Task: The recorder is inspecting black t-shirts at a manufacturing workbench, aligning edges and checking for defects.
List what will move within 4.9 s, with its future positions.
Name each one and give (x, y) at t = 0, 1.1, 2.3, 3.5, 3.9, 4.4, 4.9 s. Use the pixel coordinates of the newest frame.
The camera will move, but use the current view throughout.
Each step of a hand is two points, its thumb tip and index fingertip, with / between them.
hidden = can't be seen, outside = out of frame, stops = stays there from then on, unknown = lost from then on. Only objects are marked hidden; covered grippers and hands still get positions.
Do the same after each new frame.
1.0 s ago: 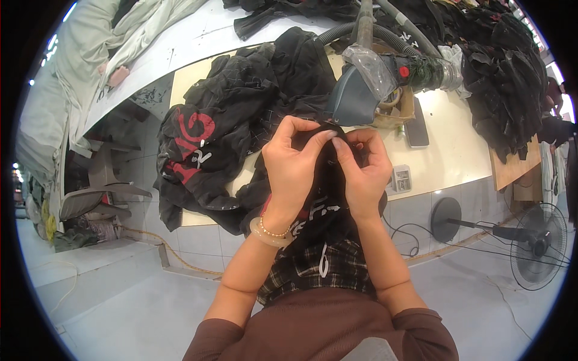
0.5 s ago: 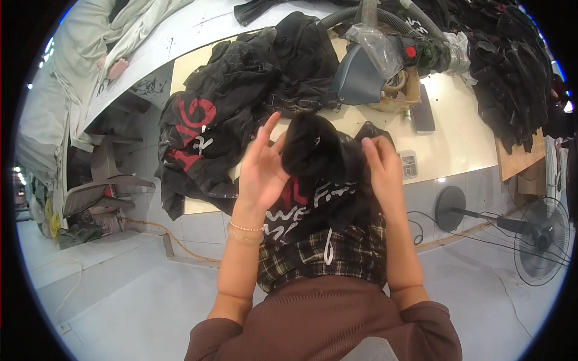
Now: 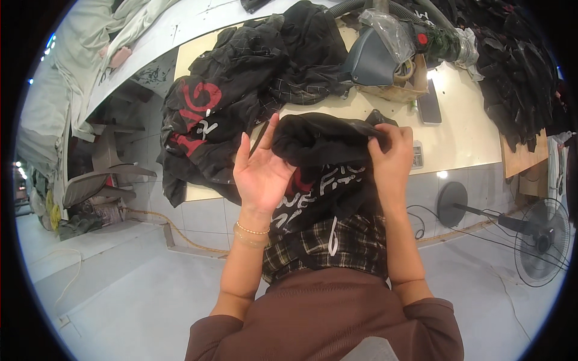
black t-shirt with red and white print: (323, 170) (334, 178) (345, 172) (348, 171) (344, 158) stops
left hand: (241, 135)/(276, 114) (286, 158)/(283, 149) (338, 196)/(351, 183) (329, 126)/(338, 125) (325, 102)/(322, 95) (325, 100)/(317, 88) (339, 105)/(333, 103)
right hand: (374, 139)/(379, 131) (396, 160)/(396, 143) (415, 157)/(418, 157) (389, 119)/(377, 118) (392, 107)/(383, 106) (388, 105)/(379, 98) (388, 115)/(375, 106)

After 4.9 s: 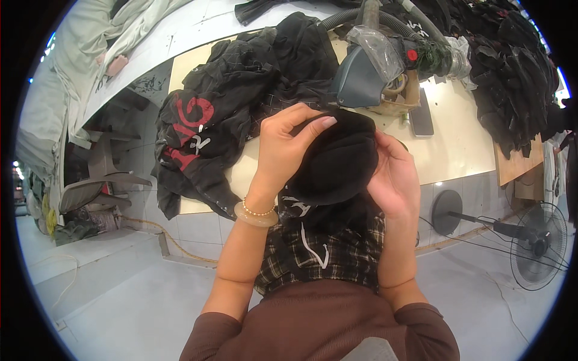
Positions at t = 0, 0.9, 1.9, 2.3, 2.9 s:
left hand: (329, 123)/(322, 121) (332, 115)/(323, 116) (330, 149)/(321, 127) (327, 148)/(326, 136) (331, 130)/(326, 122)
right hand: (378, 132)/(364, 123) (382, 133)/(367, 122) (385, 130)/(374, 130) (371, 139)/(368, 126) (344, 133)/(346, 131)

